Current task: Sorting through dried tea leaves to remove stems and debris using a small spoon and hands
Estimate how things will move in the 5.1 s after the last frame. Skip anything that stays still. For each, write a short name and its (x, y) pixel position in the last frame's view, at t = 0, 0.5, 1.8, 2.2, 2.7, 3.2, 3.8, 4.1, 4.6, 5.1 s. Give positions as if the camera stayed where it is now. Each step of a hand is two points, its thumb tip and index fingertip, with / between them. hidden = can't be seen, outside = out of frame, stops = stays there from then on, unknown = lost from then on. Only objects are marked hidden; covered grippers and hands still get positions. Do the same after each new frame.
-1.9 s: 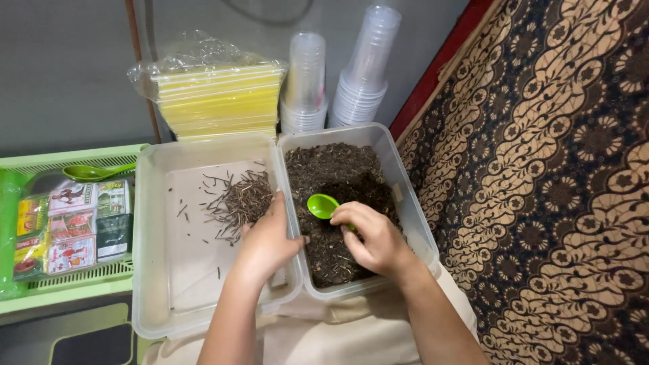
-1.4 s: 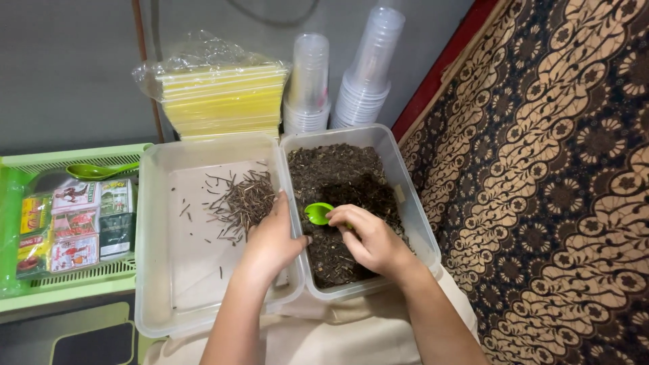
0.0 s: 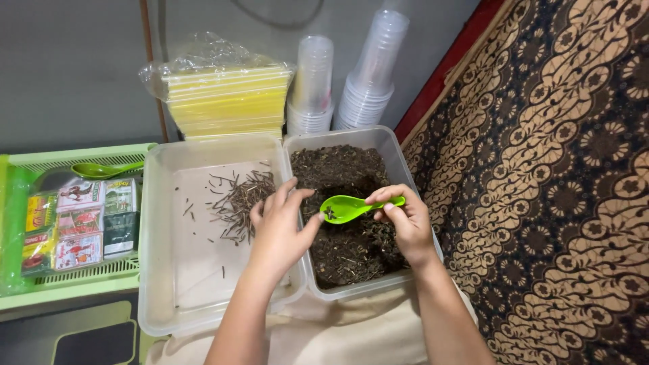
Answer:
left hand: (322, 216)/(311, 193) (330, 221)/(316, 224) (315, 215)/(318, 209) (326, 235)/(327, 217) (326, 224)/(332, 214) (326, 222)/(329, 219) (319, 217)/(327, 213) (322, 220)/(327, 218) (289, 199)/(296, 196) (325, 226)/(330, 213)
right hand: (385, 200)/(378, 201) (381, 207)/(375, 210) (380, 210)/(374, 214) (383, 208)/(377, 211) (391, 203)/(384, 206) (391, 203)/(384, 206) (392, 202)/(385, 204) stops

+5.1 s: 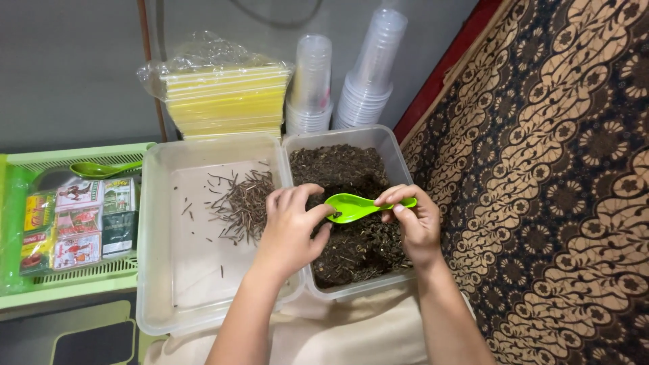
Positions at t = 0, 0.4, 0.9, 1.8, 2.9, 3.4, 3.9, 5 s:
small green plastic spoon: (363, 207) (363, 207) (365, 189) (348, 218) (354, 214) (339, 190) (325, 214) (359, 214)
left hand: (325, 226)/(329, 212) (326, 223)/(325, 220) (306, 204)/(305, 206) (301, 216)/(280, 197) (308, 215)/(293, 190) (302, 218)/(296, 197) (301, 218)/(297, 199) (329, 224)/(334, 216)
right hand: (395, 202)/(389, 204) (396, 203)/(389, 205) (390, 200)/(376, 201) (363, 215)/(347, 213) (381, 198)/(369, 196) (355, 219)/(341, 219) (337, 228)/(326, 227) (388, 185)/(374, 186)

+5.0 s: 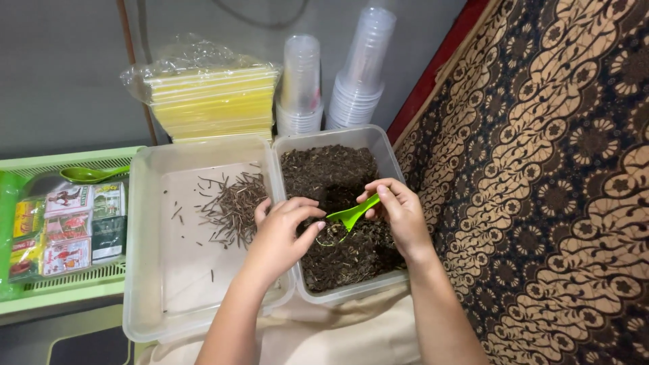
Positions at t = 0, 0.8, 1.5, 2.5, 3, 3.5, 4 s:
small green plastic spoon: (351, 215) (360, 205) (354, 210) (350, 211) (355, 195) (371, 178) (377, 197)
left hand: (320, 226)/(325, 218) (259, 204)/(258, 204) (317, 222)/(320, 210) (318, 221)/(322, 217) (285, 200)/(287, 197) (296, 231)/(274, 197) (285, 236)/(277, 201)
right hand: (380, 185)/(365, 186) (389, 183)/(377, 183) (384, 186)/(372, 189) (381, 189)/(368, 192) (376, 190)/(368, 188) (385, 187)/(384, 174) (391, 184)/(385, 172)

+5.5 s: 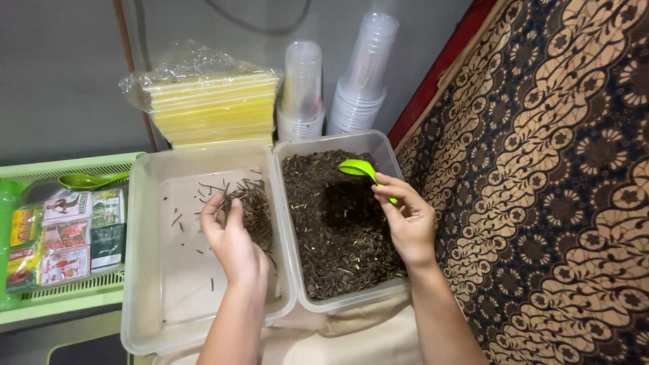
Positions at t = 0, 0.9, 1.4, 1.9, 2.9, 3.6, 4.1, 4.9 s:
small green plastic spoon: (366, 171) (313, 214) (317, 227) (330, 246) (358, 210) (359, 209) (357, 209) (361, 202)
left hand: (238, 200)/(220, 193) (292, 204)/(286, 194) (306, 213)/(308, 207) (317, 220)/(320, 213) (316, 216)/(320, 208) (322, 228)/(325, 213) (339, 236)/(341, 219) (306, 209)/(306, 201)
right hand: (377, 194)/(375, 188) (329, 240)/(314, 234) (332, 242)/(320, 239) (341, 229)/(332, 232) (403, 190)/(389, 190) (404, 190)/(390, 190) (398, 191)/(386, 192) (404, 191)/(391, 189)

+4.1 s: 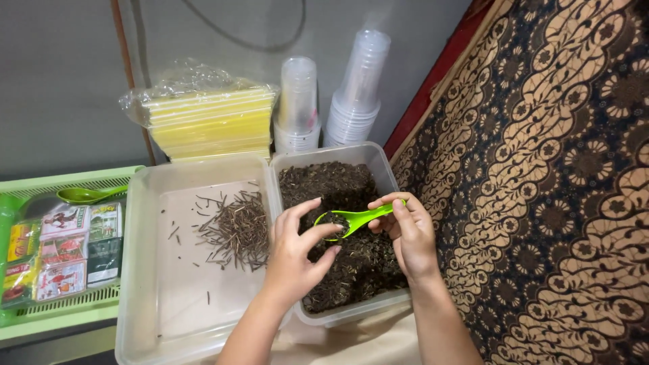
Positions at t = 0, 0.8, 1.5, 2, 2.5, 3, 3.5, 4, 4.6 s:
small green plastic spoon: (355, 219) (358, 212) (359, 203) (356, 211) (356, 222) (355, 223) (358, 221) (360, 189) (340, 201)
left hand: (336, 246)/(338, 228) (304, 219)/(304, 211) (275, 210)/(270, 200) (321, 235)/(319, 211) (334, 242)/(331, 228) (333, 243)/(330, 239) (318, 224)/(321, 224) (250, 213)/(237, 206) (282, 210)/(275, 196)
right hand: (395, 201)/(383, 201) (400, 200)/(388, 198) (396, 202)/(384, 197) (398, 202)/(386, 198) (390, 205)/(378, 205) (387, 207)/(375, 207) (394, 204)/(382, 203) (376, 211)/(371, 204) (357, 223)/(346, 220)

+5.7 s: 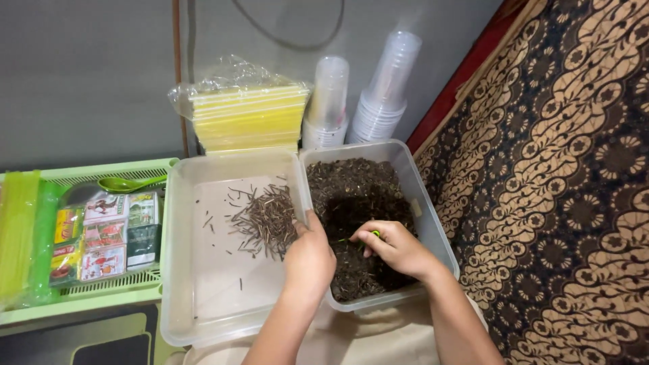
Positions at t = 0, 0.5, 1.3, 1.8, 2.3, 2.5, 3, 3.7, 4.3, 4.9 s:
small green plastic spoon: (355, 238) (370, 232) (357, 220) (346, 227) (349, 228) (348, 227) (365, 219) (369, 217) (366, 188) (359, 184)
left hand: (324, 245)/(308, 214) (328, 229)/(317, 203) (316, 207)/(311, 192) (313, 207)/(307, 195) (315, 208)/(311, 196) (316, 208)/(312, 196) (334, 214)/(325, 209) (335, 222)/(330, 228) (273, 201)/(255, 197) (312, 203)/(300, 190)
right hand: (360, 230)/(353, 241) (381, 210)/(371, 216) (366, 224)/(359, 220) (352, 227)/(348, 227) (363, 218)/(359, 224) (362, 217)/(357, 221) (388, 203)/(380, 208) (396, 206)/(387, 212) (376, 209)/(371, 193) (370, 201)/(364, 186)

